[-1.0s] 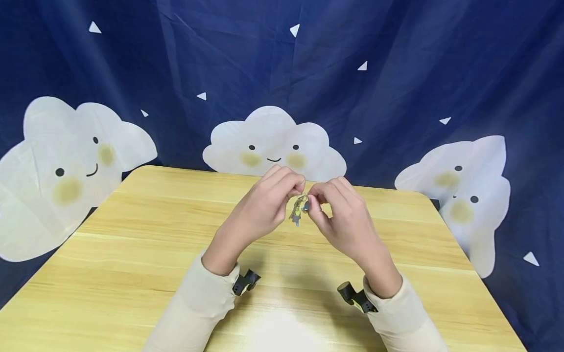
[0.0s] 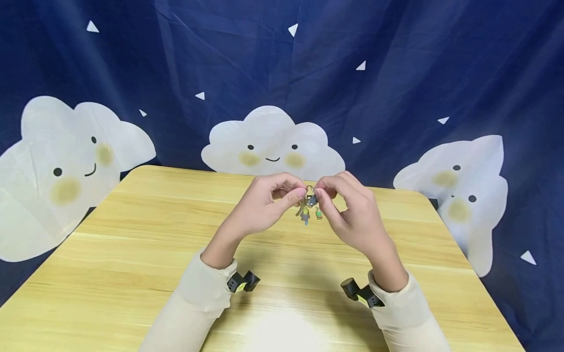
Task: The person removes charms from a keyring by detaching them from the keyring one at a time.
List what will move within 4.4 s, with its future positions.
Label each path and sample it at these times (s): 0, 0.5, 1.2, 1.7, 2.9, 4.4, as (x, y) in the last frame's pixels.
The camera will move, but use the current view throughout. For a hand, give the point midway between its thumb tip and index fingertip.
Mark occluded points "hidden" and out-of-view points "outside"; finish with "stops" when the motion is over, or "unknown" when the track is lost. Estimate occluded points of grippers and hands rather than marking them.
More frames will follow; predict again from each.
gray-blue star charm: (305, 216) (302, 212) (306, 211) (304, 203) (306, 207) (299, 213)

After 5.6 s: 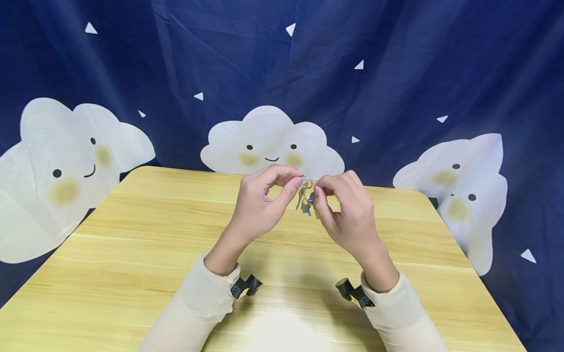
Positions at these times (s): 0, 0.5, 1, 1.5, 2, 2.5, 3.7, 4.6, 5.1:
gold keyring with key: (307, 186) (303, 186) (301, 190) (299, 191) (300, 193) (299, 194) (293, 190) stops
dark blue charm: (312, 198) (306, 199) (306, 198) (304, 197) (305, 196) (317, 191) (327, 218) stops
gray-blue star charm: (306, 208) (299, 209) (292, 213) (290, 213) (294, 216) (295, 218) (289, 213) stops
left hand: (299, 180) (295, 181) (294, 186) (293, 188) (294, 190) (295, 189) (289, 185) stops
right hand: (318, 186) (313, 187) (309, 189) (307, 188) (310, 187) (320, 181) (329, 211) (326, 208) (330, 200)

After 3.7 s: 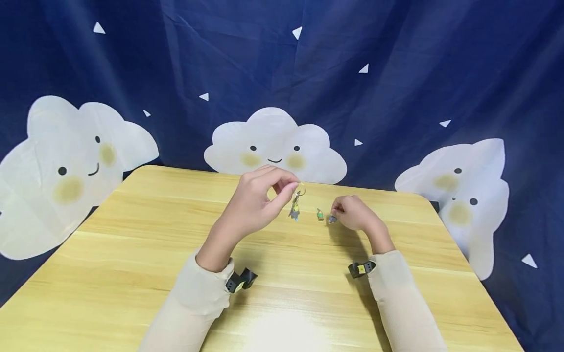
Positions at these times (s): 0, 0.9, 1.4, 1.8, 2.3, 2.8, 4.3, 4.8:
gray-blue star charm: (295, 213) (292, 212) (292, 212) (295, 210) (296, 209) (300, 212) (308, 214) (309, 214)
right hand: (332, 213) (328, 210) (333, 201) (328, 191) (316, 190) (302, 200) (312, 198) (312, 197)

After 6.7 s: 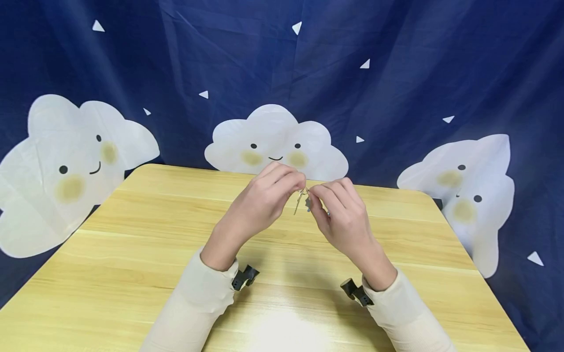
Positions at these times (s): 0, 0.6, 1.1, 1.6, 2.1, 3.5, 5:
gold keyring with key: (303, 191) (311, 187) (310, 188) (308, 187) (310, 184) (316, 186) (316, 186)
left hand: (298, 186) (304, 182) (305, 183) (304, 181) (304, 181) (309, 186) (309, 183)
right hand: (309, 193) (318, 189) (317, 190) (315, 189) (319, 187) (325, 188) (323, 189)

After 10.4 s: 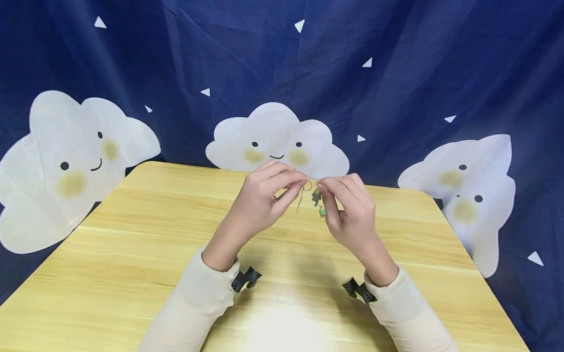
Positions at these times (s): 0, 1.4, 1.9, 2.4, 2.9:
gold keyring with key: (306, 187) (294, 205) (291, 213) (292, 209) (287, 208)
gray-blue star charm: (316, 197) (311, 217) (310, 214) stops
left hand: (304, 182) (295, 199) (292, 207) (291, 204) (285, 204)
right hand: (318, 184) (312, 210) (309, 208) (310, 204) (307, 203)

